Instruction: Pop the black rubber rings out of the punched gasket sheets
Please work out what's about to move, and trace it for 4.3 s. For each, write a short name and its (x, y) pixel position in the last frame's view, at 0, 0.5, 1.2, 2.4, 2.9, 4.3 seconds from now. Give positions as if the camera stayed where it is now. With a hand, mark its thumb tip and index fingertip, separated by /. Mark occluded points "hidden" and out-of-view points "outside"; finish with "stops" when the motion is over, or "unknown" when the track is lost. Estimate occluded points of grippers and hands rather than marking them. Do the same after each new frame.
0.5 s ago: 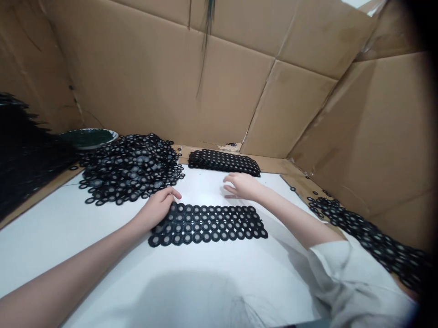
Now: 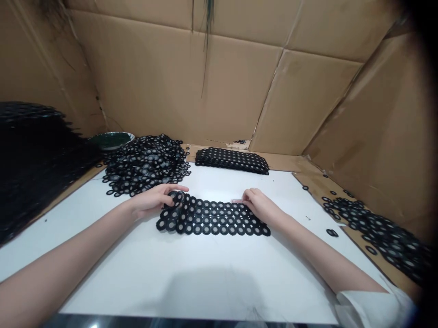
thin reddish hand tool: (242, 201) (233, 203) (219, 207) (217, 205) (221, 198) (217, 211)
left hand: (174, 205)/(189, 191) (174, 217)/(187, 209) (182, 220)/(189, 208) (192, 212)/(196, 207) (191, 205)/(189, 210) (191, 206)/(188, 201)
right hand: (245, 199)/(244, 202) (228, 195)/(220, 199) (212, 197)/(212, 211) (212, 195)/(210, 209) (217, 193)/(214, 201) (211, 208)/(211, 221)

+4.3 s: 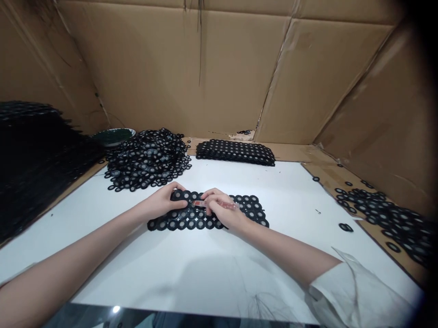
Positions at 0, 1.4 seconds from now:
thin reddish hand tool: (216, 205) (214, 214)
right hand: (209, 202)/(209, 216) (206, 210)/(208, 226)

